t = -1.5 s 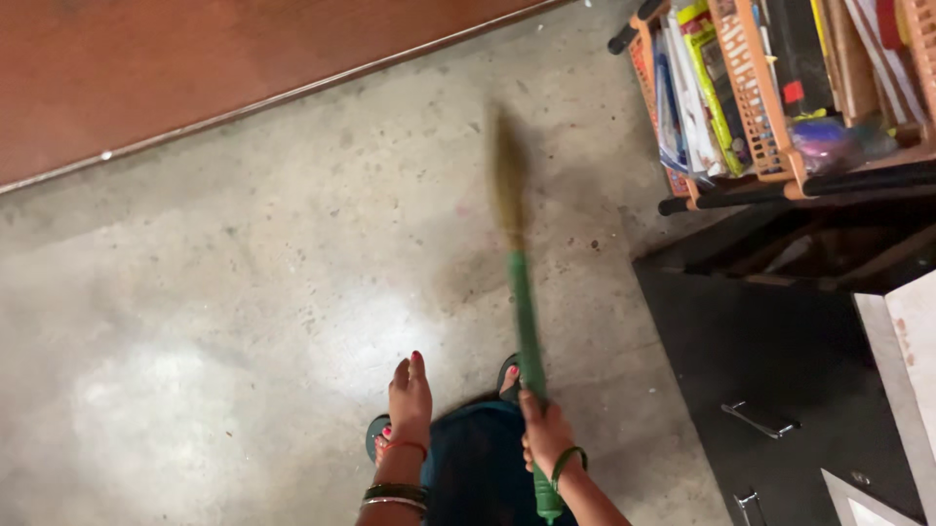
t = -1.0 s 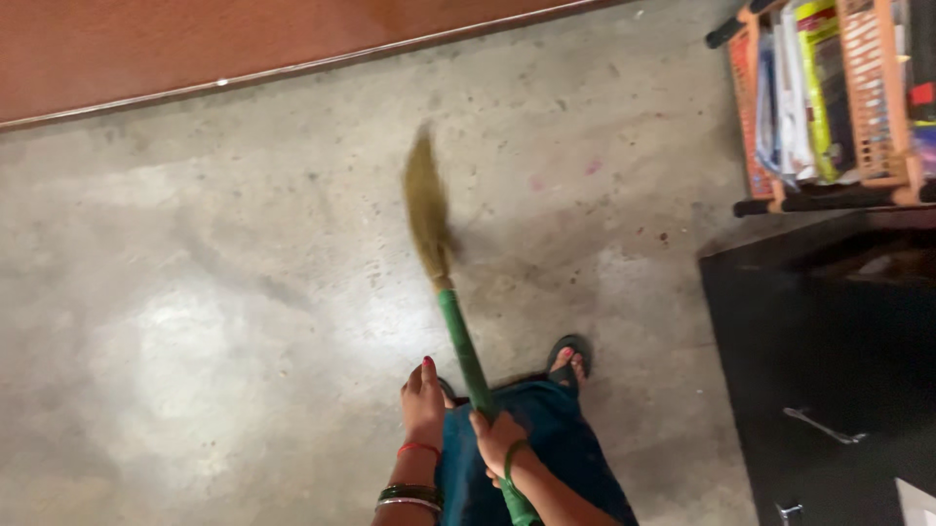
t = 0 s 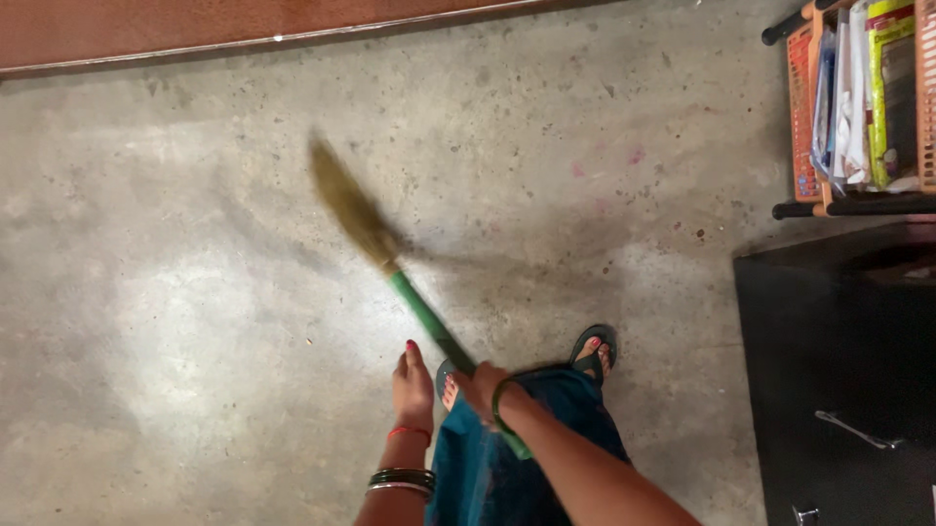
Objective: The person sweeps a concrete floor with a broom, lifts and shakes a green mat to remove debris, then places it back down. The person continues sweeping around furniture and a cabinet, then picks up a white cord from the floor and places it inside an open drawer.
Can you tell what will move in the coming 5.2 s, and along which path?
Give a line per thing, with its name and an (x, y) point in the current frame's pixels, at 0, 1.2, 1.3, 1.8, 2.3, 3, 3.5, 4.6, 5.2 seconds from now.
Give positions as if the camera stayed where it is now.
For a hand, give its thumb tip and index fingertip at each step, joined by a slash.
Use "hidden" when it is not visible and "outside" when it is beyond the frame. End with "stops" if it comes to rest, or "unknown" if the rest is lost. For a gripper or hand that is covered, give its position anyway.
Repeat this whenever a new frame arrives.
grass broom with green handle: (407, 289) (470, 280) (549, 273) (467, 322) (637, 268) (659, 229) (799, 166) (698, 105) (586, 101)
left hand: (407, 342)/(415, 348) (401, 358)/(400, 358) (420, 349)/(419, 350) (409, 358)/(406, 358) (496, 335)/(503, 344) (542, 304)/(530, 318) (624, 276)/(614, 291) (540, 187)/(532, 218) (533, 204)/(524, 222)
right hand: (450, 372)/(474, 395) (485, 401)/(485, 422) (518, 391)/(518, 404) (447, 449)/(456, 463) (571, 366)/(562, 384) (630, 340)/(625, 349) (753, 238)/(748, 263) (666, 215)/(656, 237) (614, 202)/(633, 211)

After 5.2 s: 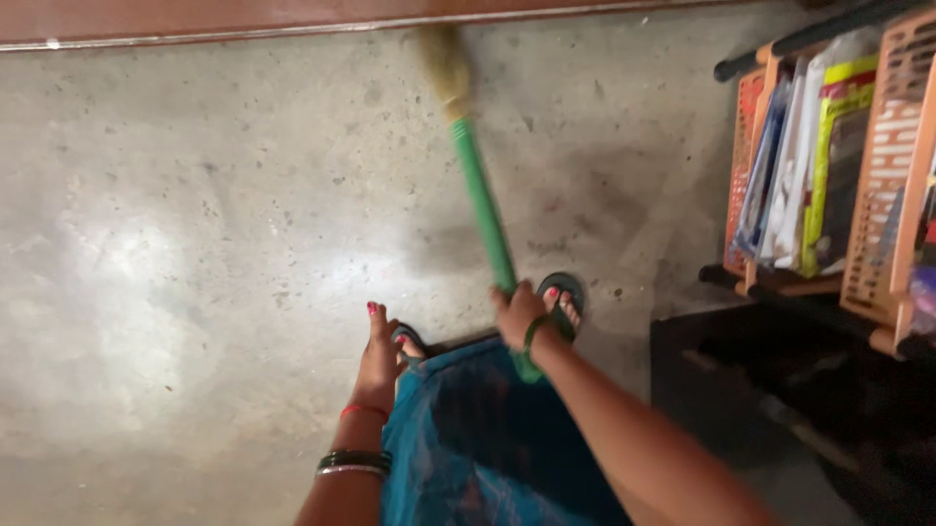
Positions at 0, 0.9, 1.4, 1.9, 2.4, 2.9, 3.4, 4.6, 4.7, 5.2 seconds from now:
grass broom with green handle: (471, 158) (666, 62) (480, 61) (361, 131) (698, 37) (541, 26) (350, 73) (183, 225) (140, 232) (40, 397)
left hand: (372, 307)/(381, 307) (460, 243)/(450, 243) (380, 226)/(383, 232) (379, 237)/(388, 244) (386, 210)/(396, 216) (350, 216)/(366, 221) (295, 241)/(322, 238) (214, 396)/(260, 367) (180, 418)/(230, 384) (126, 480)/(186, 443)
right hand: (492, 288)/(519, 292) (591, 169)/(620, 166) (506, 174)/(526, 146) (471, 240)/(481, 235) (617, 128)/(641, 120) (533, 88)/(559, 41) (388, 119)/(368, 64) (300, 303)/(322, 312) (261, 320)/(285, 319) (199, 468)/(238, 456)

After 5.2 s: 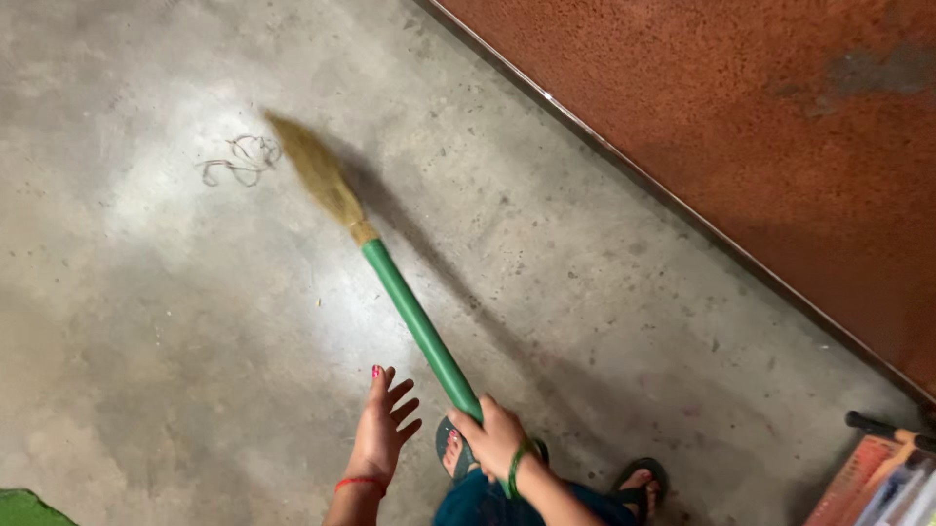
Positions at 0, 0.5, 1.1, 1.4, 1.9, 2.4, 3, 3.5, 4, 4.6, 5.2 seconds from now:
grass broom with green handle: (388, 270) (443, 363) (534, 438) outside (331, 461) outside (249, 455) outside (359, 490) outside (672, 495)
left hand: (377, 372)/(389, 372) (412, 395)/(419, 390) (442, 511)/(445, 478) outside/(445, 519) outside outside outside outside outside outside outside
right hand: (451, 413)/(470, 424) (474, 465)/(480, 482) outside outside outside outside outside outside outside outside outside

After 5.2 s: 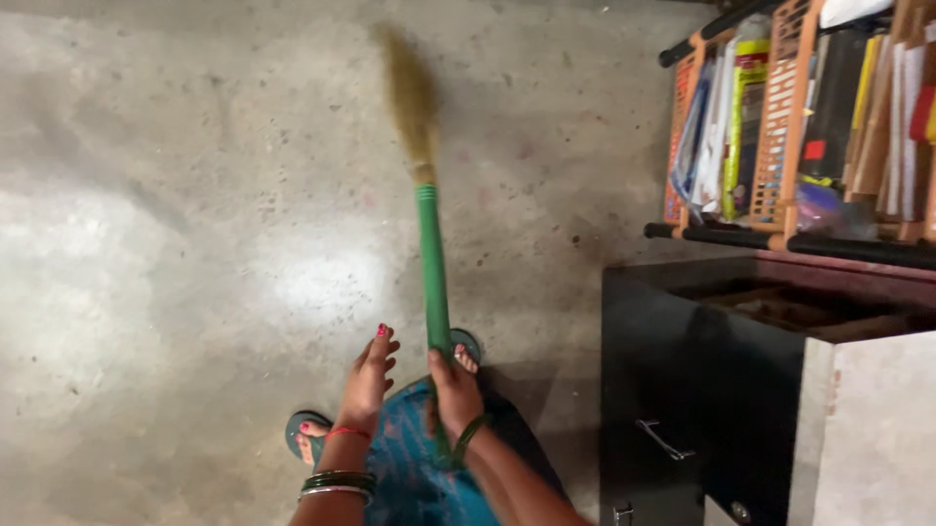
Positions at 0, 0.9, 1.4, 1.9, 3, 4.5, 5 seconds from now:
grass broom with green handle: (429, 222) (445, 221) (156, 256) (285, 153) (241, 306) (213, 413) (333, 476)
left hand: (381, 330)/(388, 330) (310, 302)/(335, 303) (155, 313)/(209, 311) (143, 303)/(202, 292) (129, 312)/(181, 299) (242, 478)/(274, 430) (260, 476)/(286, 428)
right hand: (434, 349)/(424, 374) (426, 314)/(420, 342) (226, 349)/(250, 327) (317, 246)/(335, 281) (314, 199)/(324, 166) (274, 356)/(288, 312) (355, 400)/(350, 357)

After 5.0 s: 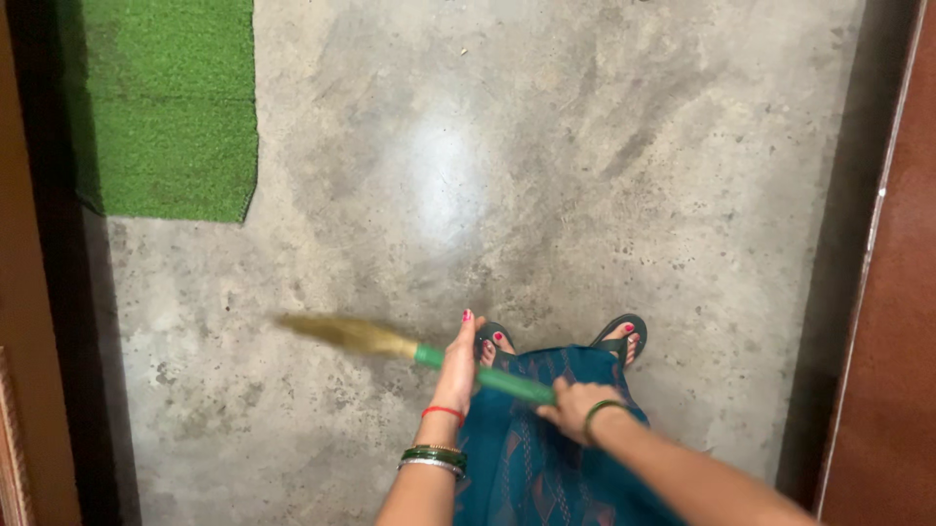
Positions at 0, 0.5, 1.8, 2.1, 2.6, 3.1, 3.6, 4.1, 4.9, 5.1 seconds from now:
grass broom with green handle: (442, 361) (467, 223) (429, 205) (404, 142) (437, 113) (478, 73) (481, 188) (522, 133) (556, 70) (603, 102)
left hand: (466, 312)/(489, 317) (448, 296)/(468, 299) (448, 144)/(454, 165) (421, 141)/(428, 160) (409, 119)/(417, 143) (342, 78)/(350, 108) (410, 77)/(412, 106) (442, 69)/(437, 101) (508, 73)/(500, 107) (498, 61)/(489, 95)
right hand: (539, 409)/(564, 391) (523, 301)/(550, 310) (504, 255)/(534, 270) (453, 181)/(477, 213) (470, 190)/(499, 210) (464, 133)/(474, 173) (509, 244)/(534, 271) (542, 218)/(560, 249) (584, 148)/(586, 182) (553, 170)/(526, 199)

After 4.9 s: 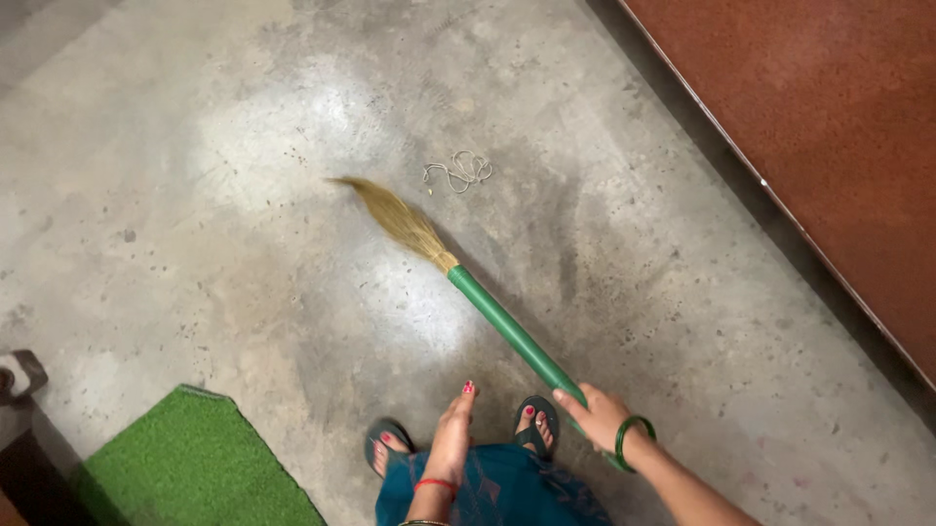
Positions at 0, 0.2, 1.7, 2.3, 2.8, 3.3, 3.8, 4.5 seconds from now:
grass broom with green handle: (480, 297) (529, 292) (545, 220) stops
thin white cord: (459, 172) (459, 172) (459, 172) (459, 172) (400, 162) (429, 171) (467, 252) (531, 405)
left hand: (466, 388)/(473, 388) (452, 381)/(458, 383) (381, 214)/(399, 228) (359, 190)/(376, 209) (399, 125)/(412, 134) (430, 165)/(432, 177) (432, 202)/(426, 212) (462, 380)/(446, 389)
right hand: (558, 391)/(576, 393) (550, 421)/(548, 450) (480, 269)/(497, 273) (416, 179)/(428, 174) (383, 203)/(388, 203) (432, 173)/(451, 121) (486, 233)/(467, 240) (608, 442)/(605, 440)

